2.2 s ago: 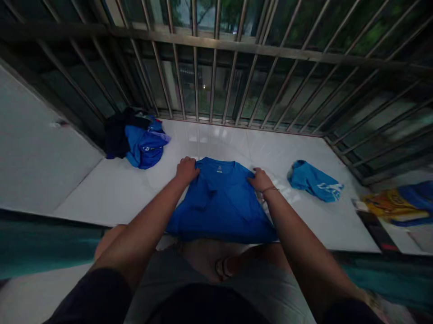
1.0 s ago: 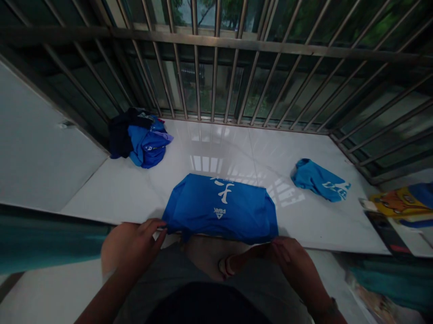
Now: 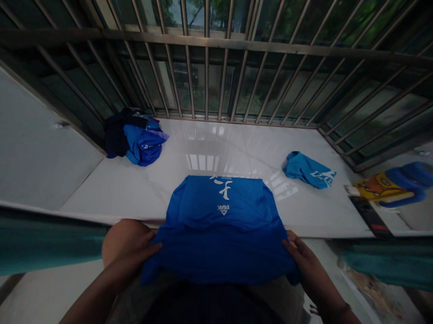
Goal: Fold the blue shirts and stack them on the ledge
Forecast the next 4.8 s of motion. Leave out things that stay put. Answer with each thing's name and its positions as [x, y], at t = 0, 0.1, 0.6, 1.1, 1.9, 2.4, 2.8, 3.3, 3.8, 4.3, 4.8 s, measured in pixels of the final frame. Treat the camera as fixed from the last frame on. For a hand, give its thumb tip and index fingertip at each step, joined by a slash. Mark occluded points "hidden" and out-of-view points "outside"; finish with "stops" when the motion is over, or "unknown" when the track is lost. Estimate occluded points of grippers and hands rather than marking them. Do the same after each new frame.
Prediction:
blue T-shirt with large white print: [222, 227] [223, 224] [221, 195] [226, 197] [222, 197] [227, 179] [231, 184] [235, 189] [213, 189] stops
left hand: [162, 239]/[169, 231] [158, 220]/[167, 208] [190, 199]/[191, 190] [189, 198]/[188, 190] [198, 182]/[196, 174] [195, 169]/[190, 169] [191, 195]/[199, 190] [194, 210]/[200, 204] [188, 194]/[190, 186] [190, 183]/[191, 173] [191, 191]/[189, 186]
right hand: [284, 238]/[279, 234] [285, 225]/[279, 217] [262, 201]/[263, 195] [268, 200]/[269, 204] [245, 186]/[247, 177] [261, 174]/[261, 170] [274, 195]/[272, 187] [270, 193]/[271, 187] [209, 217]/[206, 215] [207, 220]/[199, 213] [205, 220]/[200, 218]

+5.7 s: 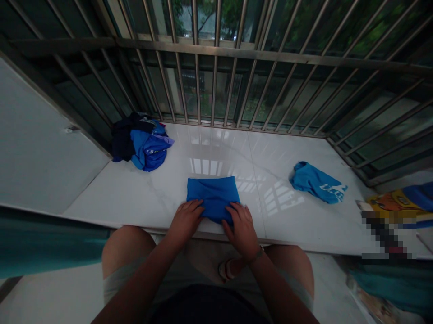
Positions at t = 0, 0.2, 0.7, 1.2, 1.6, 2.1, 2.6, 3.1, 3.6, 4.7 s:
blue T-shirt with large white print: [213, 196] [206, 203] [174, 199] [169, 199] [163, 198] [133, 193] [115, 195] [115, 195] [165, 202] [202, 199]
left hand: [200, 216]/[205, 210] [185, 216]/[191, 212] [162, 213]/[167, 198] [224, 189]/[222, 178] [219, 188]/[219, 179] [192, 181]/[193, 179] [152, 181]/[148, 176] [133, 190]/[120, 183] [182, 200]/[174, 190] [182, 228]/[179, 208]
right hand: [225, 220]/[225, 208] [233, 214]/[234, 204] [234, 214]/[232, 208] [234, 214]/[232, 209] [235, 215]/[232, 209] [235, 215]/[231, 209] [235, 215]/[231, 209] [235, 215]/[231, 208] [200, 221]/[203, 207] [222, 193]/[223, 195]

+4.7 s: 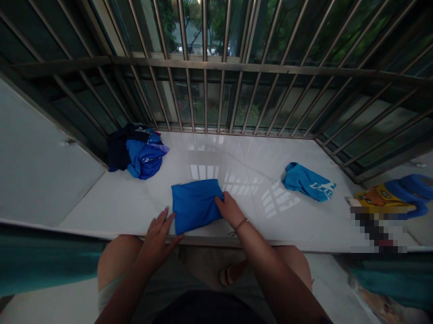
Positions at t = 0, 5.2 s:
blue T-shirt with large white print: [198, 204] [311, 193]
blue T-shirt with red star badge: [135, 154] [212, 257]
left hand: [179, 234]/[175, 214] [168, 243]/[180, 233]
right hand: [216, 197]/[217, 198] [242, 266]/[244, 272]

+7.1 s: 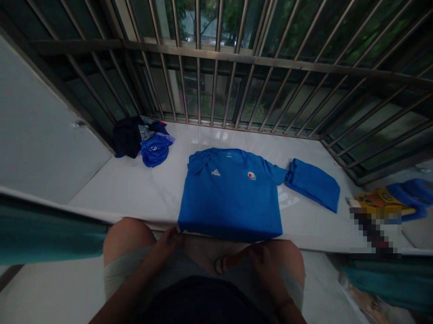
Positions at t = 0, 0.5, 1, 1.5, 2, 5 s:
blue T-shirt with red star badge: [231, 194] [233, 198] [235, 199] [236, 199] [237, 201] [221, 213]
left hand: [184, 234]/[182, 230] [197, 239]/[200, 239] [206, 242]/[200, 237] [209, 266]/[207, 231] [205, 237]/[207, 238] [153, 261]/[159, 241]
right hand: [252, 247]/[252, 248] [239, 257]/[239, 249] [217, 252]/[213, 254] [229, 237]/[223, 243] [210, 264]/[218, 250] [265, 257]/[256, 234]

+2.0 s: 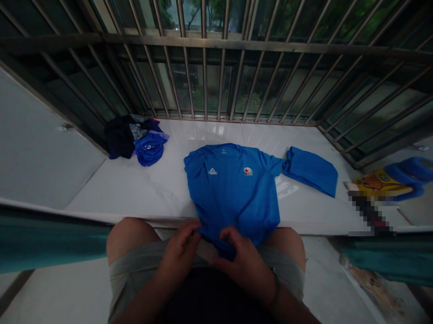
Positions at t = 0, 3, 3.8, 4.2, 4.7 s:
blue T-shirt with red star badge: [233, 193] [220, 206] [223, 195] stops
left hand: [202, 230]/[206, 232] [155, 258]/[160, 238] [219, 185]/[217, 173] stops
right hand: [209, 256]/[217, 242] [264, 245]/[255, 224] [269, 188]/[272, 192] [287, 182]/[294, 189] [279, 195]/[284, 198]

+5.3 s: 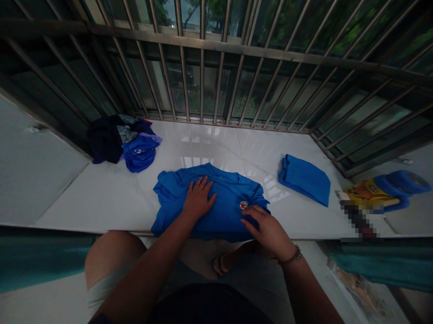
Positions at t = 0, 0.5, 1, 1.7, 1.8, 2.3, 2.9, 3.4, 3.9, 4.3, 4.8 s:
right hand: [247, 216]/[244, 212] [252, 213]/[256, 199] [263, 211]/[266, 204] [252, 214]/[254, 212] [249, 217]/[252, 212] [265, 209]/[267, 204] [262, 211]/[262, 205] [261, 212]/[262, 206] [262, 212]/[259, 206] [249, 214]/[248, 214] [259, 203]/[261, 212]

